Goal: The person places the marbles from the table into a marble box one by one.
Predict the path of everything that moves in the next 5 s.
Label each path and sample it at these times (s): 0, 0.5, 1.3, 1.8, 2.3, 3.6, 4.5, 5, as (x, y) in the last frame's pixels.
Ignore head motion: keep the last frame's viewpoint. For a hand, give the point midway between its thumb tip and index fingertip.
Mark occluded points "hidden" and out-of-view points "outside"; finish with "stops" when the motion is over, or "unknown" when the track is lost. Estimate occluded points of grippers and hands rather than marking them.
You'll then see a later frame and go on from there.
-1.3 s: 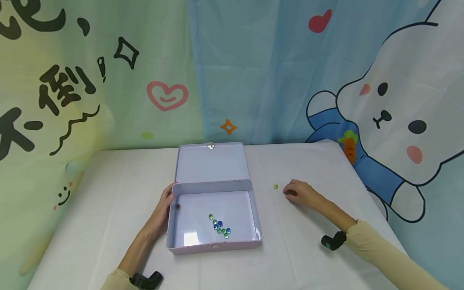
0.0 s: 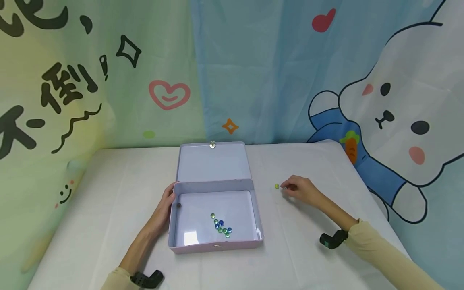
blue glass marble: (281, 188) (267, 176) (207, 183) (192, 206) hidden (215, 222) stops
right hand: (287, 188) (271, 178) (213, 185) (197, 206) (193, 215) (194, 213) (249, 171) (279, 183)

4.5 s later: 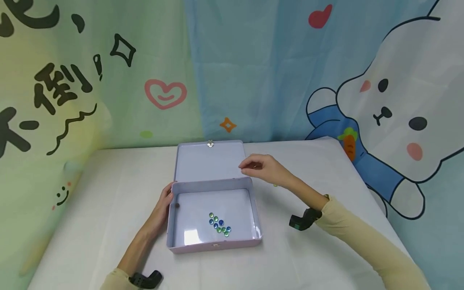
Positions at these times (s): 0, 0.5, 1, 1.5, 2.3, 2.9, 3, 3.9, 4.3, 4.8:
yellow-green glass marble: (276, 185) hidden hidden hidden (247, 165) (193, 194) (188, 200) hidden hidden (197, 219)
right hand: (247, 170) (278, 181) (277, 184) (278, 185) (251, 166) (202, 196) (196, 201) (187, 218) (187, 218) (190, 212)

